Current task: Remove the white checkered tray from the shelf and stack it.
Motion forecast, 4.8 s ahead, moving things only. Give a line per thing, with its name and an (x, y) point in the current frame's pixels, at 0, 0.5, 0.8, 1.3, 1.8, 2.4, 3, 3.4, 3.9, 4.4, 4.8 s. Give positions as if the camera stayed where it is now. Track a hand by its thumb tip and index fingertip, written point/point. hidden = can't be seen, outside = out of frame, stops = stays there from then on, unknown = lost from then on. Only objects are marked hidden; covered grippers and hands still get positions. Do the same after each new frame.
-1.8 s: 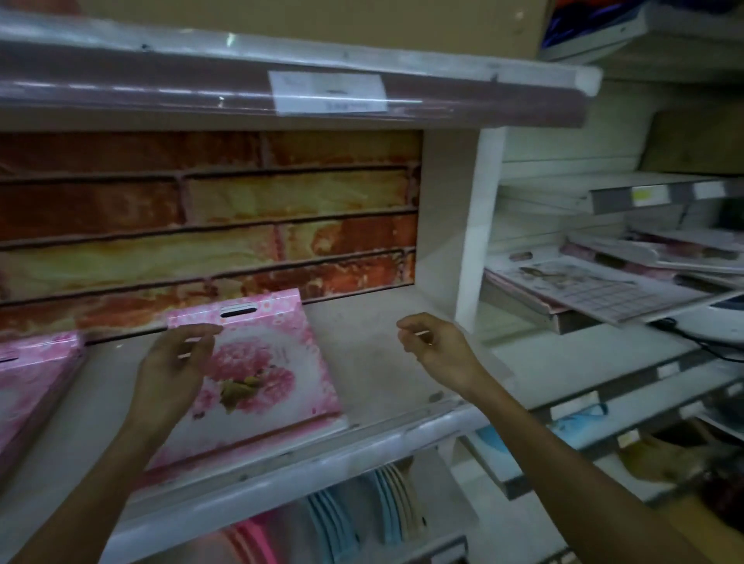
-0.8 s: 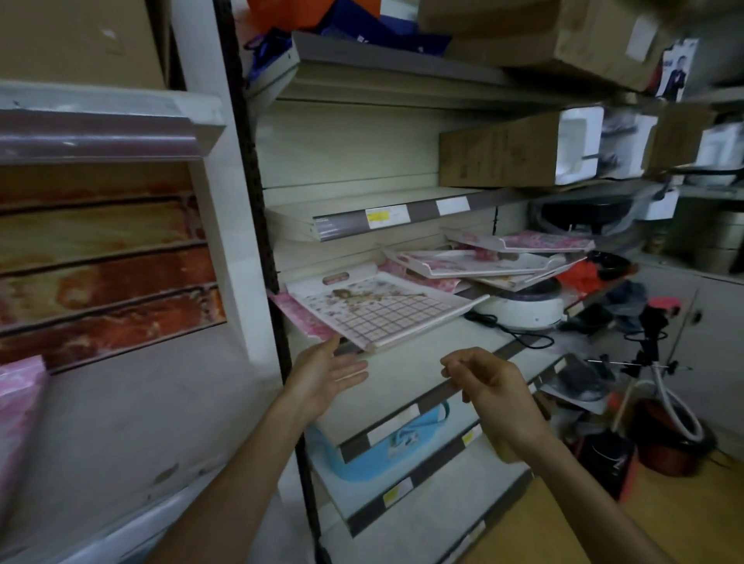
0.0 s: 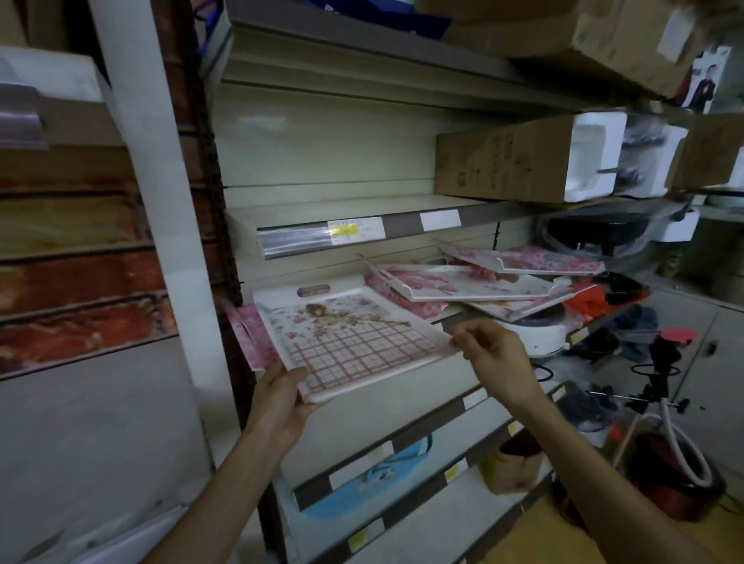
white checkered tray: (351, 337) (345, 406) (318, 463) (133, 555) outside outside outside outside outside stops
left hand: (314, 374)/(312, 350) (254, 491)/(267, 447) outside/(198, 558) outside unknown
right hand: (458, 331)/(451, 334) (419, 329)/(414, 346) (410, 379)/(395, 394) (248, 417)/(231, 423) outside outside outside outside outside (144, 431)/(130, 443) (419, 379)/(415, 393)

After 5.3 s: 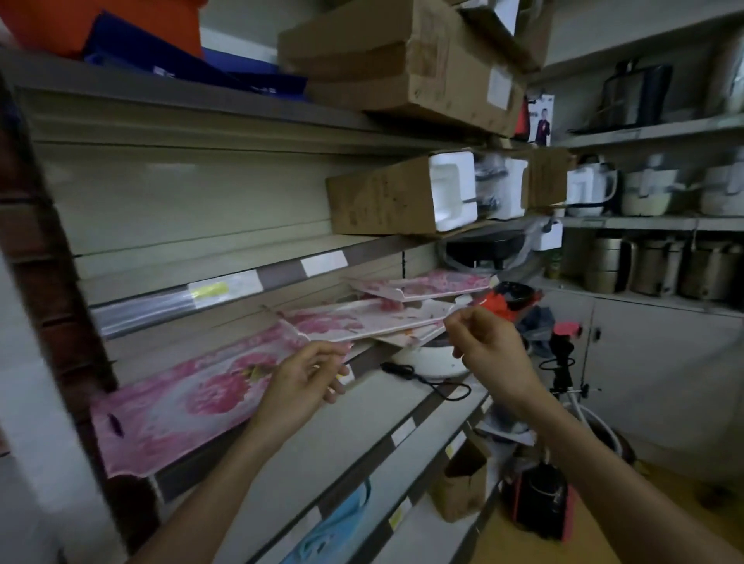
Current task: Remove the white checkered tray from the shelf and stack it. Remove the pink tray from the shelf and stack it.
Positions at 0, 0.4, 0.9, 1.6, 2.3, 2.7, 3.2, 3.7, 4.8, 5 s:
pink peony tray: (428, 284) (428, 284) (428, 284) (449, 274) (457, 293) (432, 353) (407, 416) (298, 546) hidden hidden
left hand: (335, 362)/(346, 357) (390, 289)/(395, 292) (408, 275)/(405, 284) (425, 276)/(426, 278) (440, 288)/(446, 294) (376, 320)/(377, 327) (366, 404)/(369, 424) outside unknown
right hand: (451, 320)/(448, 331) (459, 260)/(457, 268) (466, 267)/(464, 272) (498, 265)/(491, 277) (508, 284)/(500, 282) (499, 297)/(489, 304) (468, 330)/(453, 342) (370, 393)/(347, 412) outside outside

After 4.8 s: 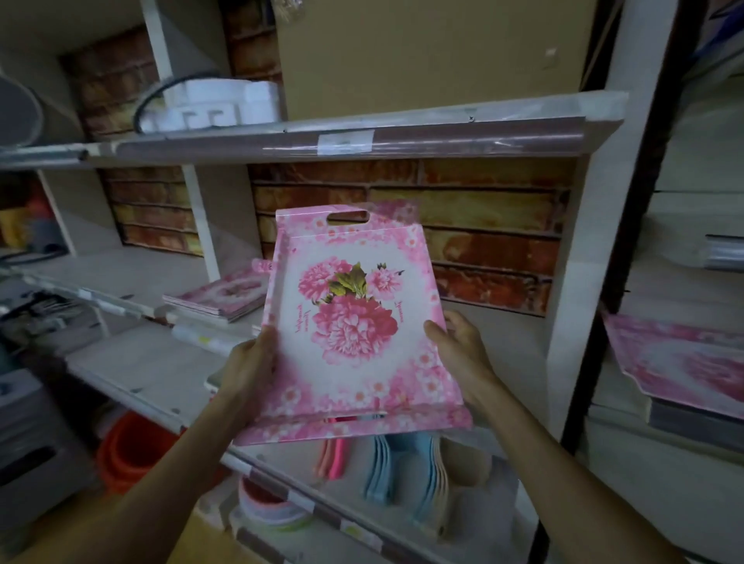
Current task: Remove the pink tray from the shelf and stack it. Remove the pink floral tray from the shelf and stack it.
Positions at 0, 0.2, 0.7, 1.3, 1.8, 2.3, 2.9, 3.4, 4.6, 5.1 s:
pink peony tray: (352, 320) (344, 299) (337, 277) (349, 307) (353, 321) stops
left hand: (269, 322)/(282, 359) (271, 297)/(284, 327) (278, 276)/(277, 279) (297, 292)/(292, 302) (300, 303)/(297, 309) (321, 276)/(327, 271) (472, 309)/(484, 310) (736, 350)/outside outside outside
right hand: (428, 323)/(425, 323) (412, 306)/(405, 300) (386, 286)/(384, 279) (380, 310)/(374, 309) (379, 321)/(383, 316) (406, 310)/(402, 311) (624, 396)/(616, 402) outside outside outside

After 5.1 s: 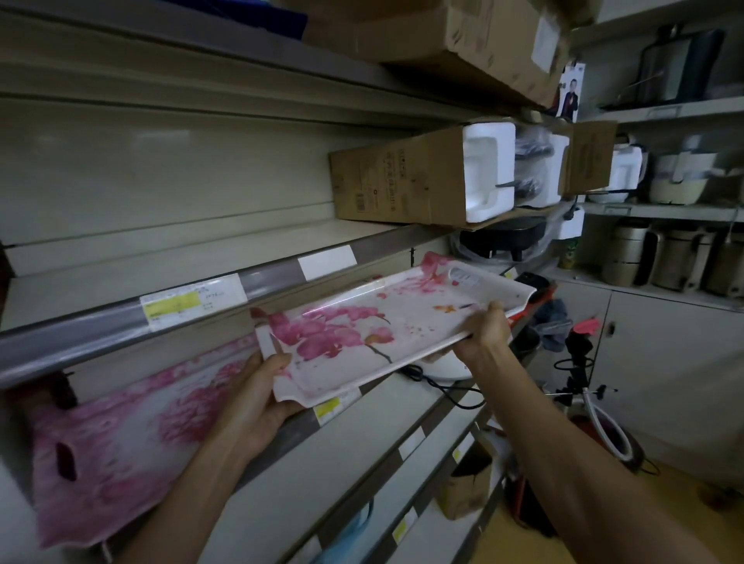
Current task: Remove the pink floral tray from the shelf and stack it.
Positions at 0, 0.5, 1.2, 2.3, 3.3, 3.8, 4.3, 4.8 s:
white tray with pink orchids: (389, 326) (438, 375) (360, 513) hidden hidden hidden outside outside
left hand: (294, 358)/(299, 343) (303, 403)/(270, 377) outside unknown
right hand: (487, 301)/(462, 301) (617, 349)/(583, 344) (616, 422)/(551, 427) unknown

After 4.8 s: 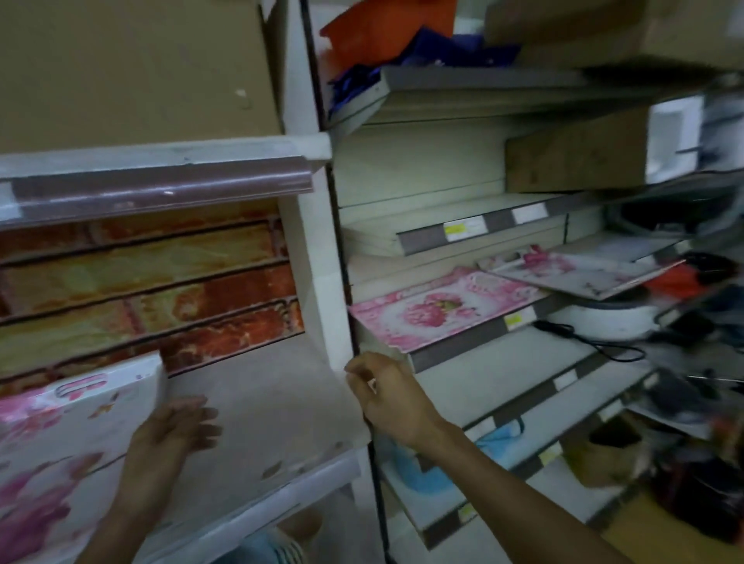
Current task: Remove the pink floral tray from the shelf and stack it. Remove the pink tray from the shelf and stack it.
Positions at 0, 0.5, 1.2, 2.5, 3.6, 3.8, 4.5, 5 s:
pink peony tray: (439, 309) (439, 309) (449, 303) (538, 377) (366, 509) (275, 534) (22, 432) (51, 437)
left hand: (198, 412)/(208, 408) (391, 352)/(390, 358) (402, 327)/(407, 325) (409, 349)/(409, 344) outside outside outside outside
right hand: (352, 374)/(348, 371) (521, 359)/(513, 358) (532, 325)/(528, 326) (666, 327)/(636, 332) (437, 339)/(403, 349) (350, 356)/(327, 366) (133, 444)/(129, 419) (138, 448)/(121, 437)

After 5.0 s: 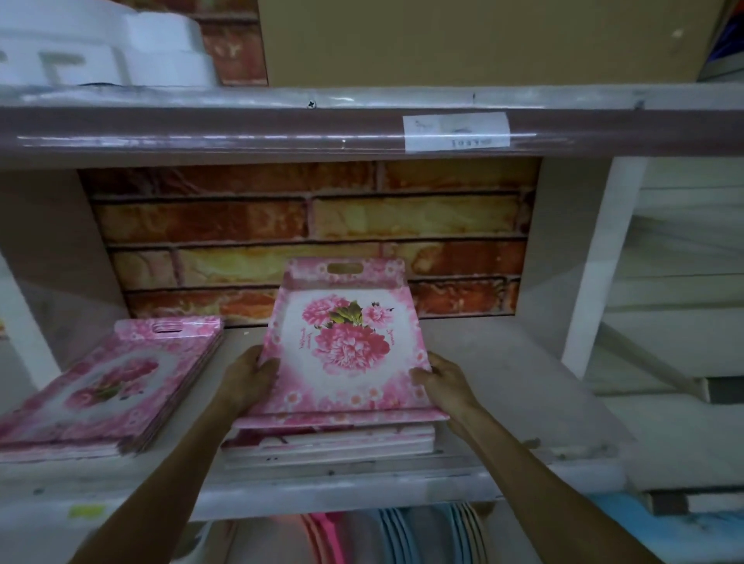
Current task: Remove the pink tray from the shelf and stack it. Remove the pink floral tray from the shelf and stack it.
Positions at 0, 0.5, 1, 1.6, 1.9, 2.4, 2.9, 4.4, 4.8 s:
pink peony tray: (343, 343) (334, 369) (334, 374) (314, 359) stops
left hand: (272, 361)/(272, 358) (266, 384)/(267, 382) (268, 389)/(262, 375) (395, 387)/(411, 382) (552, 406)/(575, 405) outside outside outside outside
right hand: (415, 377)/(403, 362) (405, 392)/(393, 372) (404, 397)/(393, 382) (572, 348)/(566, 346) outside outside outside outside outside

